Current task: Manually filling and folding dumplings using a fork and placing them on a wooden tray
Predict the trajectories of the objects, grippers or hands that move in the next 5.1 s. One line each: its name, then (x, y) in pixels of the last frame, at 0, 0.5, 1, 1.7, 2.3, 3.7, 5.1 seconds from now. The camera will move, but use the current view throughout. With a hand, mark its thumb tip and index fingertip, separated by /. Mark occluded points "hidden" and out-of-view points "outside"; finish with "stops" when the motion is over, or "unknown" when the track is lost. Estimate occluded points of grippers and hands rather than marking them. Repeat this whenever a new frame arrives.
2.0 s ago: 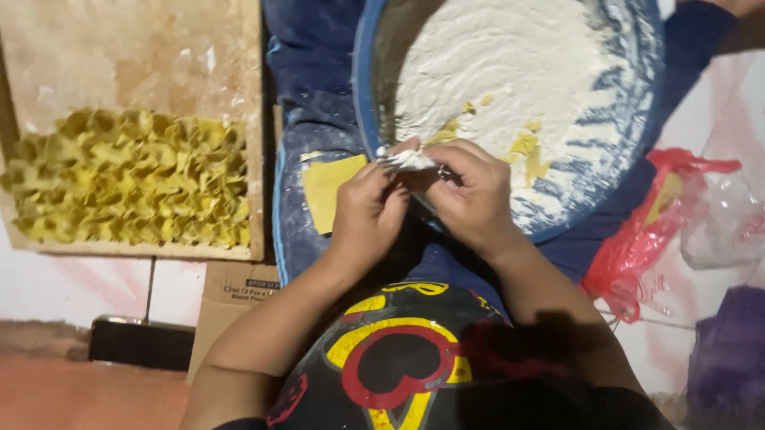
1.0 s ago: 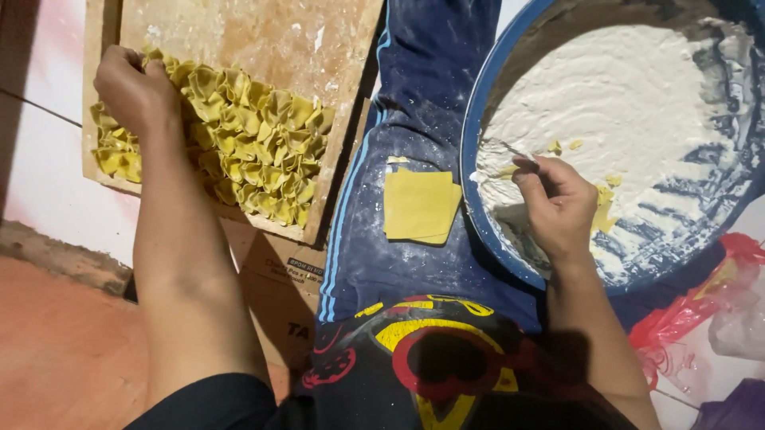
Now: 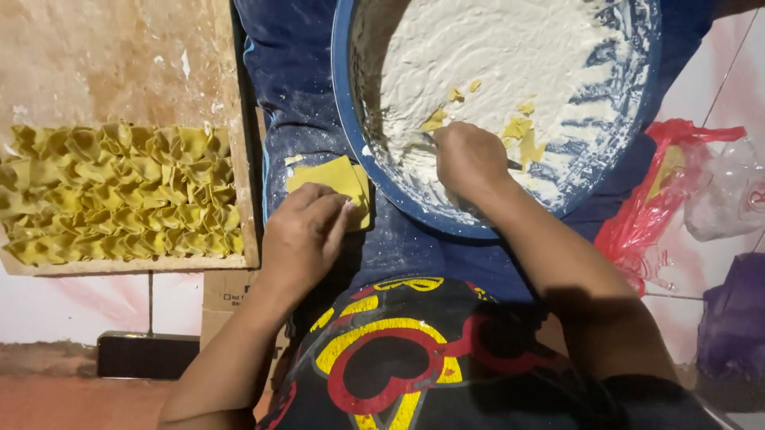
metal fork: (438, 141) (412, 129) (394, 145) (403, 180) (416, 171) (383, 165) (403, 122)
yellow dumpling wrapper: (327, 186) (272, 178) (349, 150) (374, 174) (373, 183) (357, 183) outside
left hand: (350, 205)/(346, 204) (224, 167)/(243, 158) (305, 136)/(328, 129) (327, 131)/(382, 144) (367, 173)/(377, 150) (375, 185)/(375, 162) outside
right hand: (448, 149)/(444, 152) (421, 138)/(418, 141) (410, 161)/(400, 147) (392, 161)/(385, 159) (388, 167)/(391, 169) (385, 169)/(373, 163) (407, 130)/(402, 123)

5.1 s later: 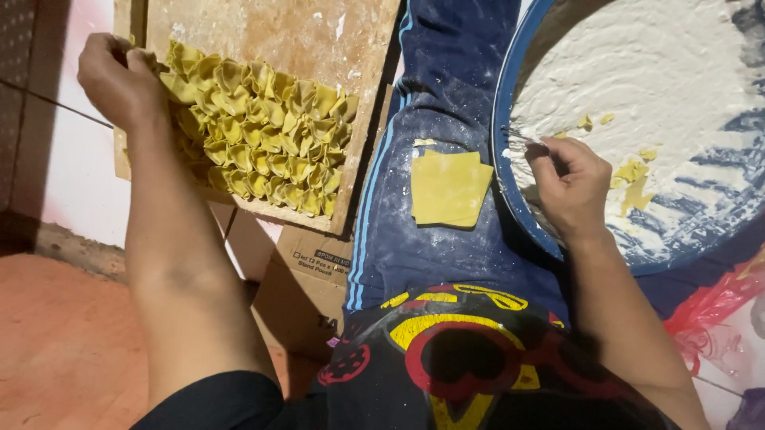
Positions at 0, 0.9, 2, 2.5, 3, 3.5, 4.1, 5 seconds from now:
metal fork: (535, 145) (561, 146) (536, 155) (541, 164) (540, 188) (557, 214) (582, 204) (606, 192)
yellow dumpling wrapper: (141, 57) (148, 83) stops
yellow dumpling wrapper: (447, 188) (447, 188) (440, 156) (440, 151) (507, 164) (555, 194) (551, 204) (581, 217)
left hand: (130, 54)/(128, 48) (425, 183)/(428, 177) (391, 142)/(399, 141) (401, 135)/(395, 140) (449, 137)/(474, 131) (493, 138)/(527, 148) (501, 166)/(521, 157) (526, 207)/(530, 184)
right hand: (537, 154)/(534, 145) (576, 171)/(572, 158) (540, 166)/(533, 170) (549, 184)/(541, 176) (544, 200)/(552, 188) (556, 198)/(555, 196) (565, 199)/(565, 198) (570, 199)/(566, 204)

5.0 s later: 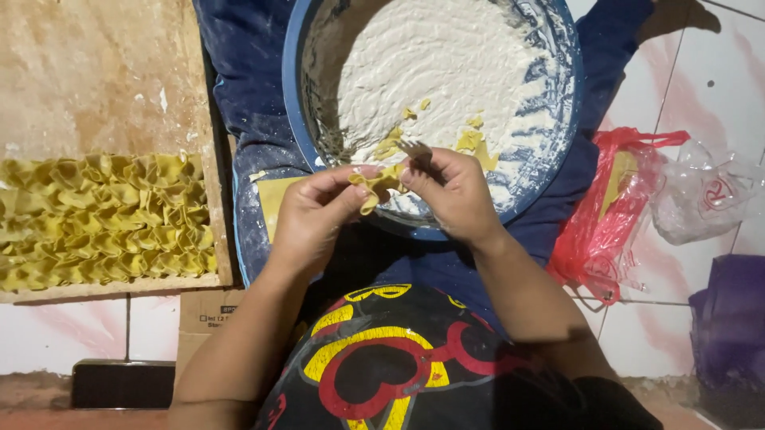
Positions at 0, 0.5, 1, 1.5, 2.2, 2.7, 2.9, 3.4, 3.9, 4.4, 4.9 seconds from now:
metal fork: (423, 156) (390, 173) (394, 148) (393, 143) (399, 157) (389, 175) (383, 168) (381, 166) (366, 165) (347, 167) (349, 164)
yellow dumpling wrapper: (380, 184) (376, 182) (215, 154) (183, 135) (190, 137) stops
yellow dumpling wrapper: (277, 201) (277, 201) (277, 201) (277, 201) (277, 201) (277, 201) (277, 201) (285, 186) (282, 169) (296, 164) (300, 165)
left hand: (369, 192)/(367, 172) (373, 191)/(381, 173) (228, 151)/(210, 158) (184, 138)/(179, 146) (333, 217)/(325, 212) (326, 215)/(327, 214) (326, 216)/(329, 217) (334, 213)/(325, 220) (290, 193)/(297, 205) (320, 188)/(322, 198) (314, 178)/(317, 189)
right hand: (399, 173)/(400, 178) (379, 181)/(386, 181) (403, 162)/(400, 160) (404, 161)/(399, 146) (414, 162)/(414, 168) (390, 188)/(391, 195) (398, 180)/(395, 185) (392, 182)/(389, 188) (372, 183)/(373, 173) (327, 195)/(338, 173) (332, 190)/(341, 164)

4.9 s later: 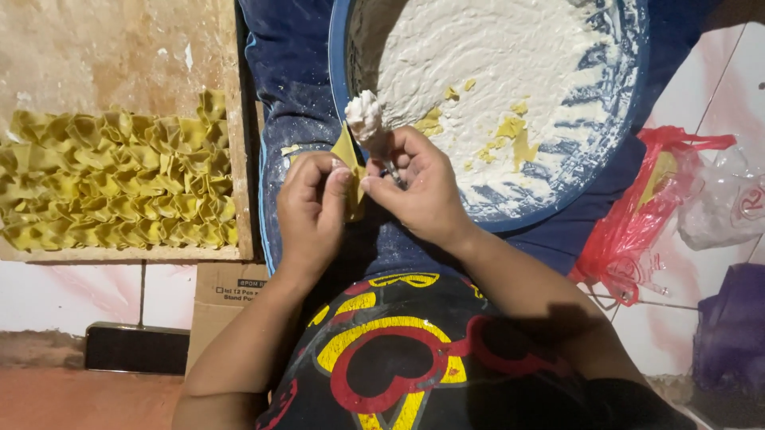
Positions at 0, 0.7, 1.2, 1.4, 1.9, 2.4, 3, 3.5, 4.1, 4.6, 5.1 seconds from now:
metal fork: (381, 153) (389, 145) (398, 173) (425, 165) (408, 175) (429, 189) (443, 183) (431, 201) (451, 159) (431, 168) (405, 173)
yellow dumpling wrapper: (348, 161) (302, 144) (353, 153) (326, 133) (352, 149) (385, 170) (386, 194) (397, 191) (405, 191) (412, 181) (372, 187)
left hand: (344, 167)/(345, 178) (256, 138)/(281, 120) (306, 133)/(342, 124) (273, 126)/(309, 112) (299, 134)/(341, 129) (343, 140)/(395, 137) (360, 145)/(402, 143) (398, 193)/(401, 165) (392, 187)/(398, 166) (403, 190)/(400, 164) (379, 189)/(384, 165)
right hand: (361, 180)/(373, 153) (404, 166)/(397, 152) (411, 180)/(408, 173) (439, 174)/(433, 162) (431, 185)/(426, 187) (421, 173)/(422, 179) (419, 176)/(417, 178) (403, 191)/(403, 188) (434, 179)/(429, 179) (406, 186)/(417, 164) (397, 176)/(395, 165)

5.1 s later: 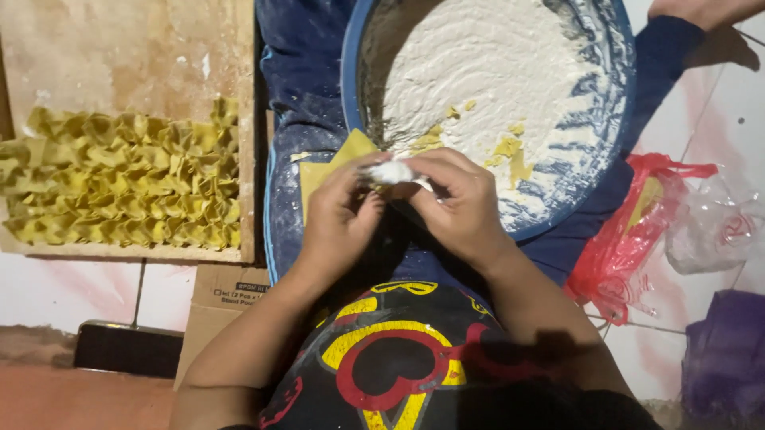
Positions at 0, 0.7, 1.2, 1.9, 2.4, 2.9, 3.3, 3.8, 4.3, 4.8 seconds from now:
metal fork: (410, 177) (443, 147) (431, 141) (408, 161) (410, 153) (423, 158) (407, 179) (422, 174) (412, 186) (433, 169)
yellow dumpling wrapper: (380, 186) (199, 94) (207, 106) stops
yellow dumpling wrapper: (355, 154) (355, 154) (373, 161) (318, 151) (350, 150) (337, 140) (383, 183) (382, 183) (388, 199) (411, 183)
left hand: (384, 193)/(390, 169) (199, 99)/(187, 109) (392, 188)/(374, 164) (276, 144)/(283, 144) (313, 145)/(327, 132) (285, 133)/(312, 120) (358, 147)/(392, 167) (372, 181)/(389, 162) (378, 193)/(381, 173) (397, 195)/(393, 169)
right hand: (402, 180)/(401, 169) (443, 165)/(439, 158) (447, 153)/(445, 151) (415, 170)/(413, 176) (423, 171)/(414, 161) (437, 172)/(428, 160) (391, 174)/(397, 165) (403, 173)/(407, 175) (397, 188)/(396, 171) (403, 204)/(413, 184)

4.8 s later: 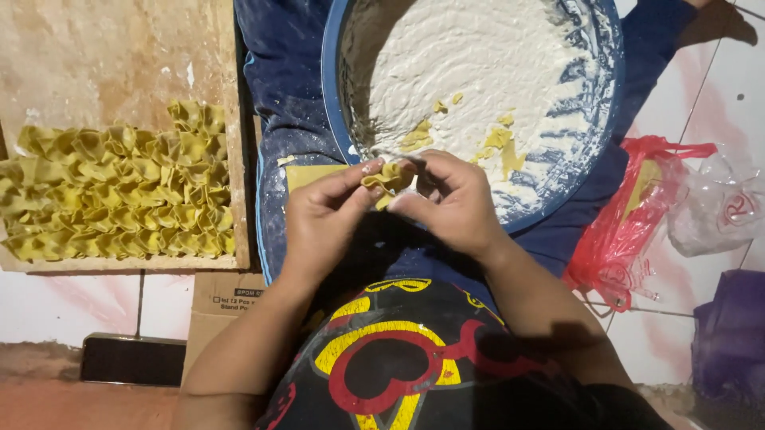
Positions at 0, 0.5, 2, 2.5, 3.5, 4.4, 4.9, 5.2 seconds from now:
metal fork: (415, 165) (396, 173) (397, 125) (392, 151) (399, 108) (364, 166) (369, 169) (389, 148)
yellow dumpling wrapper: (387, 182) (385, 183) (158, 111) stops
yellow dumpling wrapper: (307, 179) (307, 179) (307, 179) (307, 179) (323, 166) (325, 199) (331, 182) (285, 178)
yellow dumpling wrapper: hidden hidden hidden hidden hidden (330, 200) (348, 197) (344, 169)
left hand: (382, 193)/(376, 167) (377, 193)/(385, 173) (352, 210)/(342, 217) (355, 204)/(343, 203) (344, 208)/(339, 207) (277, 192)/(281, 192) (336, 210)/(330, 202) (274, 188)/(270, 182)
right hand: (386, 203)/(396, 182) (385, 181)/(386, 173) (413, 130)/(411, 132) (398, 158)/(399, 165) (409, 124)/(406, 120) (354, 197)/(364, 186) (341, 194)/(343, 196) (365, 169)/(369, 161)

